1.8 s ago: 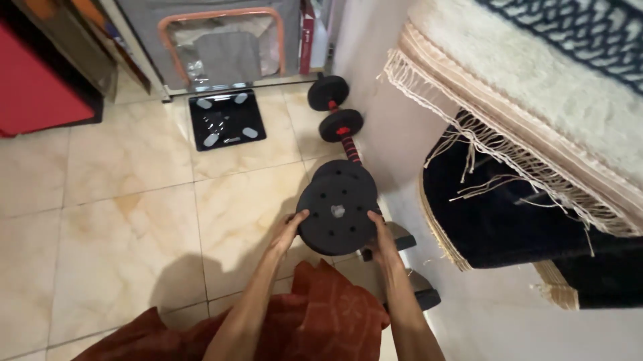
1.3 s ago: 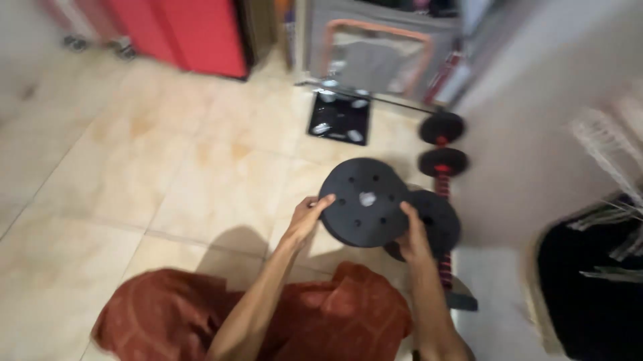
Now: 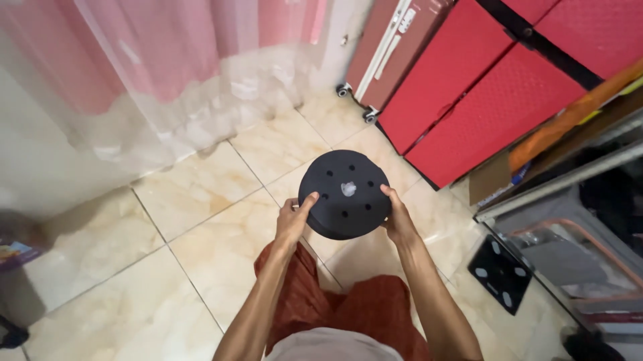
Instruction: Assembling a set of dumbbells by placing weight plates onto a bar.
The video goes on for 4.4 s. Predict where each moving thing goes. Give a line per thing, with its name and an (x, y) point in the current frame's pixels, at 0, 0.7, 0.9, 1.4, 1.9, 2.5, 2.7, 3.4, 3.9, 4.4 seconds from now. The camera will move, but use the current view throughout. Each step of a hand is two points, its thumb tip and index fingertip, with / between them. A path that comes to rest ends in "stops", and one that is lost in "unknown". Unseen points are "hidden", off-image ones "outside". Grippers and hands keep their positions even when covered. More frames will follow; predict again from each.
black weight plate with a pale center: (347, 192) (268, 73) (255, 53) (249, 43) (248, 47) (239, 52) (236, 51) (235, 58) (268, 48) (268, 48)
left hand: (315, 196)/(305, 204) (254, 128)/(248, 140) (245, 115)/(240, 130) (238, 109)/(235, 124) (237, 116)/(233, 131) (237, 125)/(236, 133) (234, 123)/(231, 132) (235, 128)/(232, 138) (248, 178)/(241, 176) (236, 157)/(226, 153)
right hand: (385, 187)/(374, 188) (304, 119)/(301, 128) (288, 105)/(286, 113) (275, 95)/(274, 104) (272, 101)/(270, 108) (266, 125)/(263, 132) (265, 124)/(260, 129) (265, 130)/(260, 135) (289, 153)/(288, 161) (316, 155)/(318, 154)

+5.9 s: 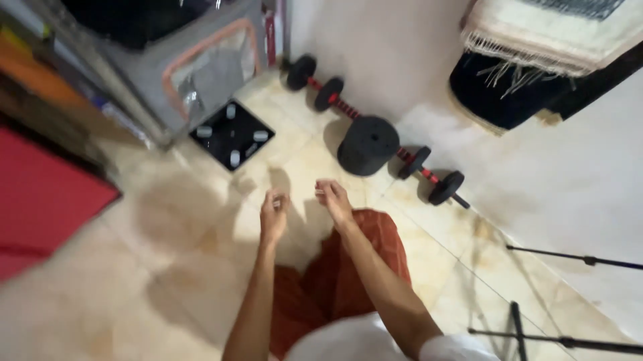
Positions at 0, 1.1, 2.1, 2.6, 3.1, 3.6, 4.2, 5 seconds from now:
black weight plate: (374, 137) (353, 130) (331, 144) (284, 156) (205, 179) (104, 295) outside outside
left hand: (287, 200)/(280, 190) (334, 123)/(325, 134) (309, 145)/(307, 152) (257, 167)/(252, 172) (174, 204)/(172, 210) (89, 345)/(106, 339) outside outside
right hand: (325, 185)/(317, 185) (375, 142)/(371, 149) (356, 141)/(350, 146) (313, 145)/(306, 146) (243, 151)/(234, 152) (111, 244)/(115, 244) (85, 340)/(96, 334) outside

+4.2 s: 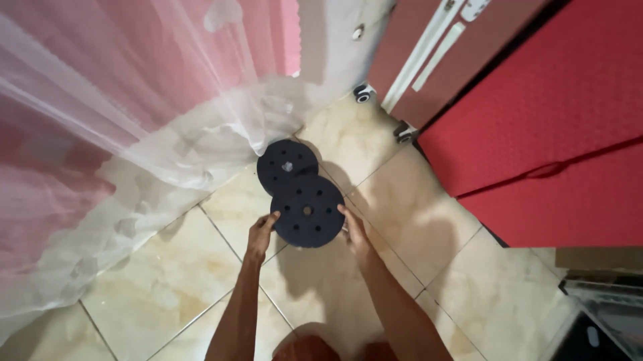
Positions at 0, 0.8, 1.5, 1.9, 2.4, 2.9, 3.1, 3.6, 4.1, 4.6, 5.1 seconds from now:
black weight plate: (307, 211) (287, 188) (290, 172) (291, 176) (292, 176) (293, 177) (301, 181) (301, 181) (301, 181) hidden hidden
left hand: (277, 213)/(276, 215) (253, 195)/(243, 203) (275, 195)/(273, 200) (270, 188)/(241, 182) (277, 191)/(253, 181) (280, 194)/(256, 185) (281, 196)/(245, 190) (298, 268)/(275, 259) (388, 272)/(361, 246) outside outside
right hand: (339, 207)/(336, 206) (322, 188)/(319, 188) (319, 189)/(317, 190) (320, 191)/(323, 193) (322, 190)/(325, 184) (324, 189)/(327, 185) (348, 199)/(345, 195) (433, 299)/(414, 295) outside/(501, 343) outside outside

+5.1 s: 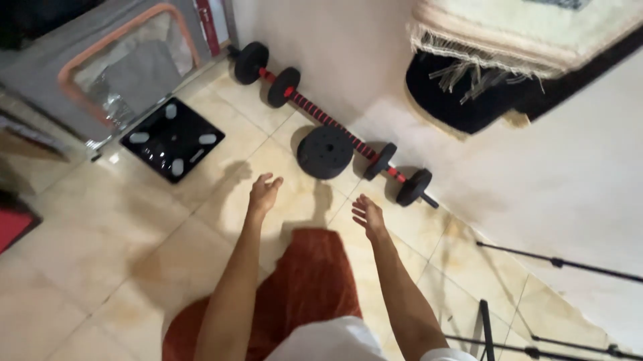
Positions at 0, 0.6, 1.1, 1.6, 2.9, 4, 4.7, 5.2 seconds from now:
black weight plate: (328, 148) (351, 179) (349, 175) (353, 179) (340, 198) (115, 354) outside outside
left hand: (280, 179)/(268, 173) (333, 172)/(319, 171) (338, 175)/(322, 167) (341, 178)/(326, 180) (315, 196)/(315, 203) outside outside outside
right hand: (362, 195)/(355, 197) (370, 181)/(368, 185) (365, 178)/(362, 185) (370, 175)/(365, 178) (361, 194)/(355, 196) (139, 317)/(141, 312) outside outside

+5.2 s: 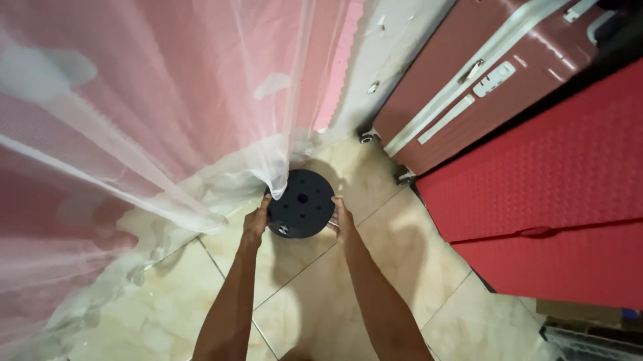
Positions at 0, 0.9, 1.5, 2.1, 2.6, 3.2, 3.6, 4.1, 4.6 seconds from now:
black weight plate: (302, 200) (298, 195) (300, 208) (284, 131) stops
left hand: (268, 196)/(271, 217) (275, 205)/(264, 204) (276, 218)/(265, 217) (285, 261)/(280, 259) (429, 271)/(436, 271) outside outside outside outside
right hand: (333, 197)/(325, 202) (330, 187)/(329, 189) (331, 203)/(338, 203) (355, 259)/(350, 254) (500, 311)/(481, 296) outside outside outside outside

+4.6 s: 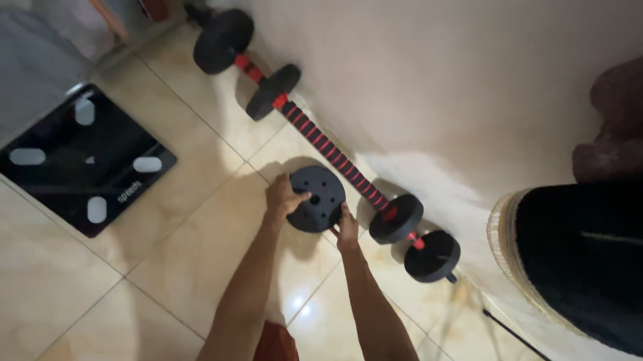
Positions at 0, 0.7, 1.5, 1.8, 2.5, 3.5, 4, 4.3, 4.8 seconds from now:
black weight plate: (314, 200) (310, 202) (232, 268) (89, 339) hidden hidden hidden hidden hidden
left hand: (310, 192)/(289, 175) (296, 197)/(287, 186) (172, 281)/(191, 267) outside unknown
right hand: (344, 202)/(337, 203) (336, 204)/(331, 202) (253, 276)/(273, 256) outside/(109, 348) unknown

